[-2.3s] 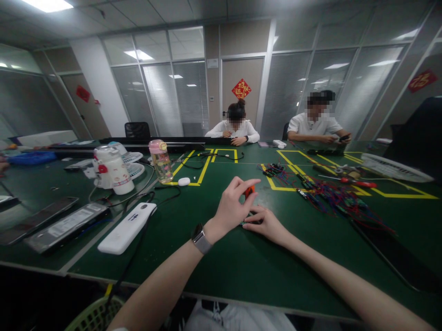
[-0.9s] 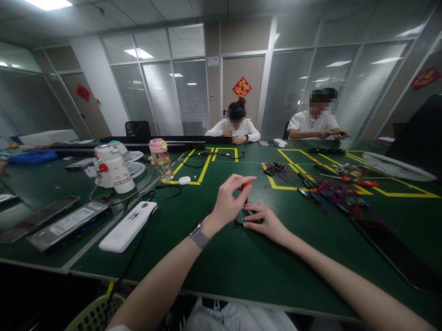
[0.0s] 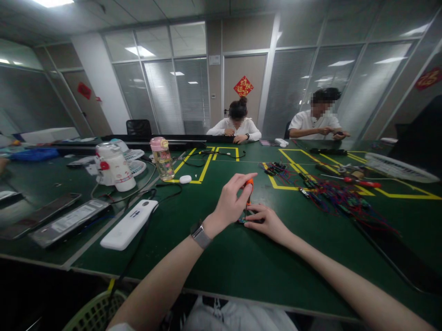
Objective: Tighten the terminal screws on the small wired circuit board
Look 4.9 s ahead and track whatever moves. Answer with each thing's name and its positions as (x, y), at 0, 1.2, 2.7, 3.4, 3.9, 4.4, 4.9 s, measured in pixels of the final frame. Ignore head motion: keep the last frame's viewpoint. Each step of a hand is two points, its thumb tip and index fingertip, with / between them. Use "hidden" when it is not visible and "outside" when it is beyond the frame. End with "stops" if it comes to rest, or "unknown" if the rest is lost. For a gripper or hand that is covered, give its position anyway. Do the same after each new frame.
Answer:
orange and black screwdriver: (248, 195) (246, 195) (251, 198) (262, 199) (252, 198) (248, 194) (248, 196)
left hand: (252, 185)/(259, 177) (252, 189)/(258, 174) (257, 193)/(266, 187) (266, 200)/(279, 193) (262, 193)/(269, 184) (255, 188)/(263, 176) (249, 183)/(257, 171)

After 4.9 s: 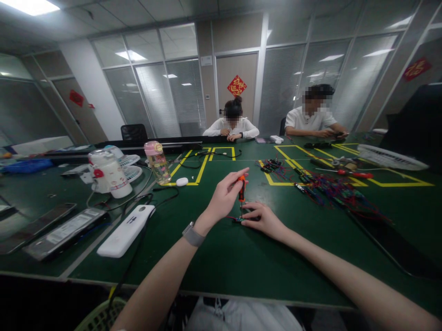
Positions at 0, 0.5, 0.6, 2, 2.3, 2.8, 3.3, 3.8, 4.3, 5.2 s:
left hand: (243, 181)/(250, 169) (244, 181)/(253, 173) (246, 182)/(252, 176) (242, 182)/(248, 170) (246, 187)/(250, 177) (252, 189)/(254, 181) (248, 185)/(251, 179) (243, 181)/(249, 175) (241, 181)/(249, 171) (245, 183)/(252, 174)

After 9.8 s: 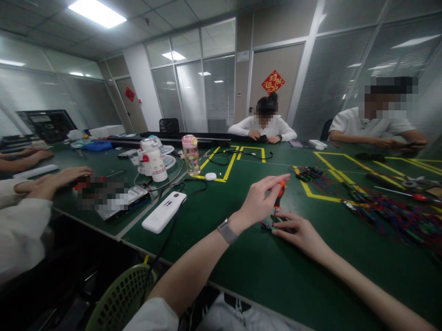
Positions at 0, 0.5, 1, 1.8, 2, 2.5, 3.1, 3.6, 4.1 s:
left hand: (282, 186)/(295, 178) (290, 190)/(295, 184) (293, 193)/(293, 185) (292, 193)/(292, 184) (286, 187)/(299, 179) (290, 190)/(294, 183) (286, 186)/(299, 180) (287, 188)/(294, 181) (294, 194)/(292, 185)

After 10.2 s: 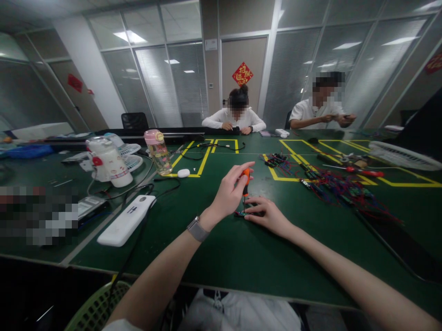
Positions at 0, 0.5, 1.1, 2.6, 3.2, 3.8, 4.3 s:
left hand: (247, 176)/(256, 165) (253, 179)/(258, 169) (252, 177)/(259, 167) (257, 181)/(258, 171) (250, 178)/(259, 167) (251, 179)/(253, 169) (257, 185)/(264, 177)

